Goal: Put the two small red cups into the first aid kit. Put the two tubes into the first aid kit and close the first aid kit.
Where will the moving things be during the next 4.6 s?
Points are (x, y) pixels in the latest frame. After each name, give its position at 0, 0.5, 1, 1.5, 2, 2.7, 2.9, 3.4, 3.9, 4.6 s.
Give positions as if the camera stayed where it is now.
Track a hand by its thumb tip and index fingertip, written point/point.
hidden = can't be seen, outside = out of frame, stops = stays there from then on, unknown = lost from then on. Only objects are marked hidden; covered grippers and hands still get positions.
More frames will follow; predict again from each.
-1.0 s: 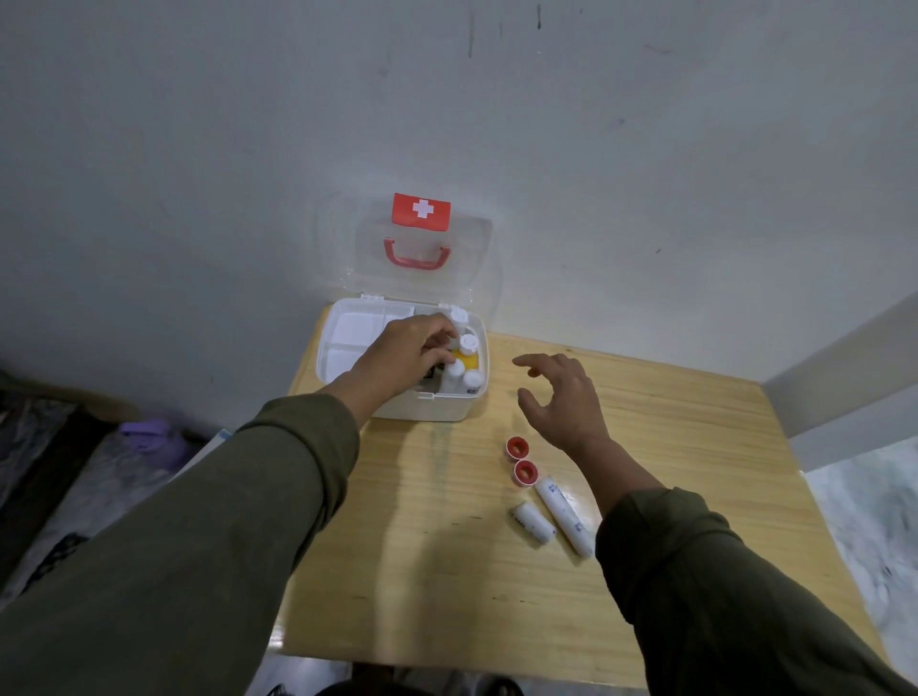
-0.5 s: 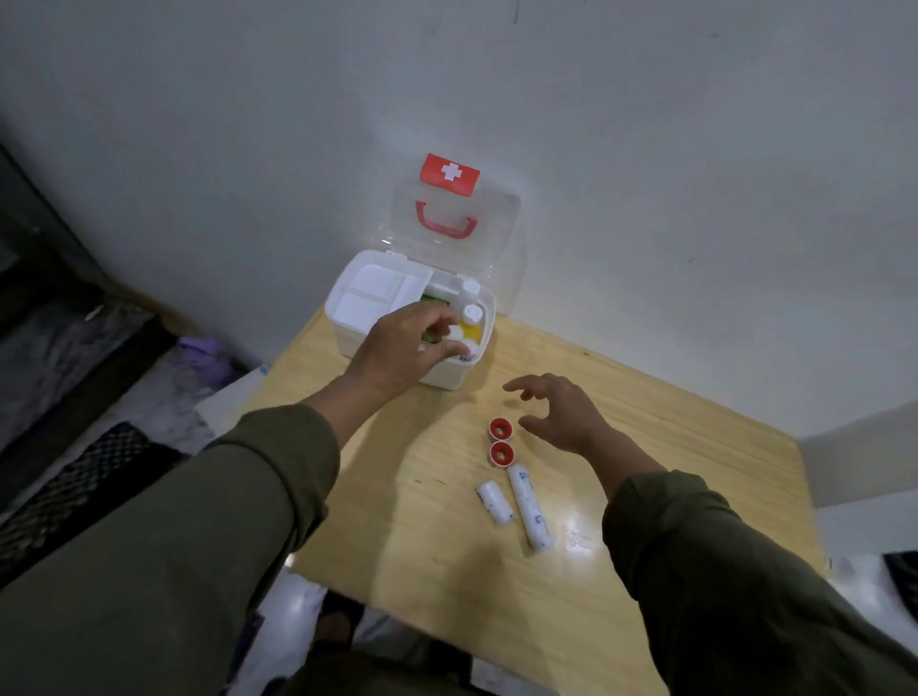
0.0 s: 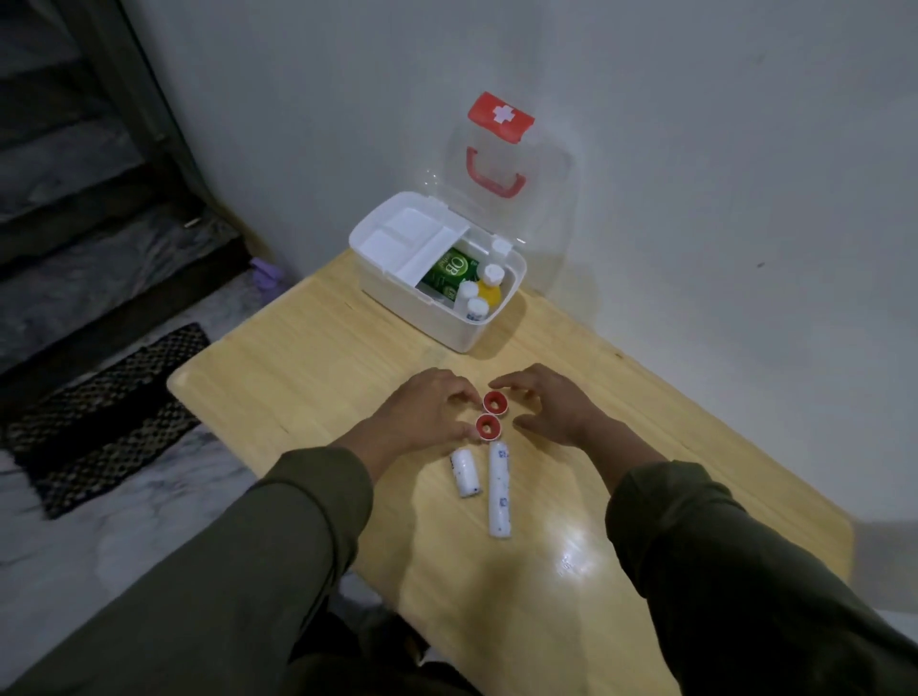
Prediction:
small red and white cup: (488, 426) (492, 422) (494, 390) (454, 250) (395, 184) (404, 206) stops
small red and white cup: (495, 402) (509, 400) (535, 371) (530, 261) (439, 208) (414, 224) stops
left hand: (481, 436)/(478, 400) (498, 440)/(494, 407) (498, 407)/(495, 377) (457, 270)/(447, 237) (393, 195)/(398, 169) (400, 212)/(412, 189) (398, 212)/(410, 187) (411, 182)/(422, 170) (460, 276)/(464, 258) (477, 480)/(443, 486)
right hand: (513, 421)/(490, 384) (505, 413)/(493, 387) (523, 383)/(529, 356) (512, 275)/(527, 253) (422, 216)/(441, 201) (397, 228)/(425, 215) (396, 232)/(425, 220) (451, 217)/(472, 203) (521, 369)/(546, 348) (495, 494)/(518, 515)

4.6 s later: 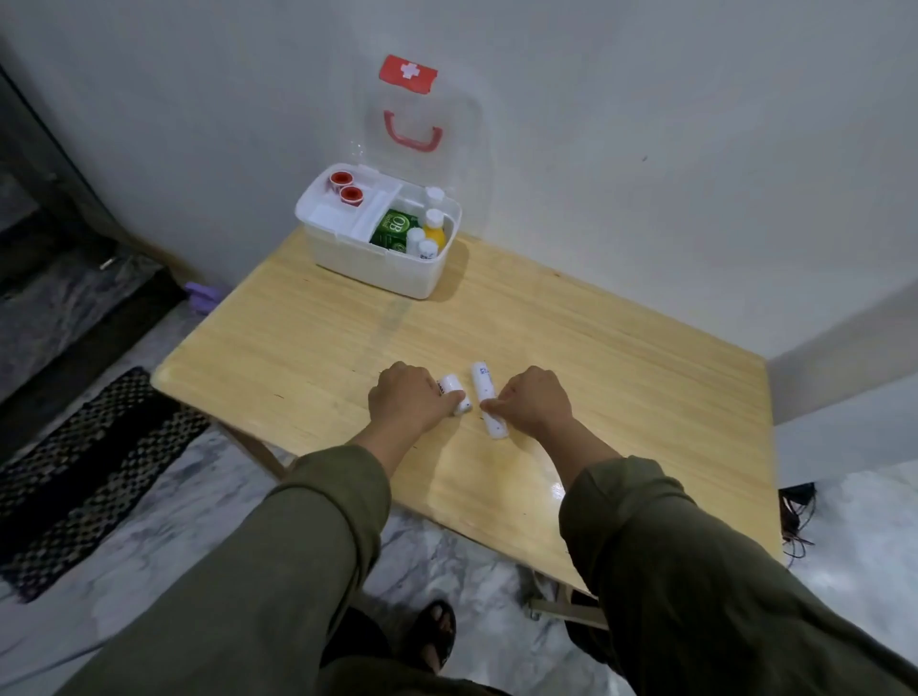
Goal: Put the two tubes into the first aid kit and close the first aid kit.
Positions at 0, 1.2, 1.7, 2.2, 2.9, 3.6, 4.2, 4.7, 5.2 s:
short white tube: (455, 393) (311, 181) (313, 191) (313, 198) (306, 183) (306, 183) hidden hidden hidden
long white tube: (488, 399) (394, 187) (362, 168) (342, 180) (319, 145) stops
clear first aid kit lid with red handle: (412, 129) (412, 129) (412, 129) (412, 129) (412, 129) (406, 136) (382, 197) (387, 215) (395, 216)
left hand: (464, 393)/(436, 406) (315, 191)/(305, 188) (317, 196)/(321, 188) (324, 210)/(328, 198) (331, 99)/(324, 75) (340, 66)/(355, 57) (309, 159)/(335, 145) (342, 213)/(337, 169) (344, 240)/(345, 168)
right hand: (482, 401)/(505, 415) (395, 198)/(411, 211) (369, 177)/(405, 199) (369, 188)/(391, 207) (410, 116)/(436, 57) (409, 138)/(412, 80) (355, 222)/(366, 183) (333, 255)/(361, 213) (365, 259)/(380, 200)

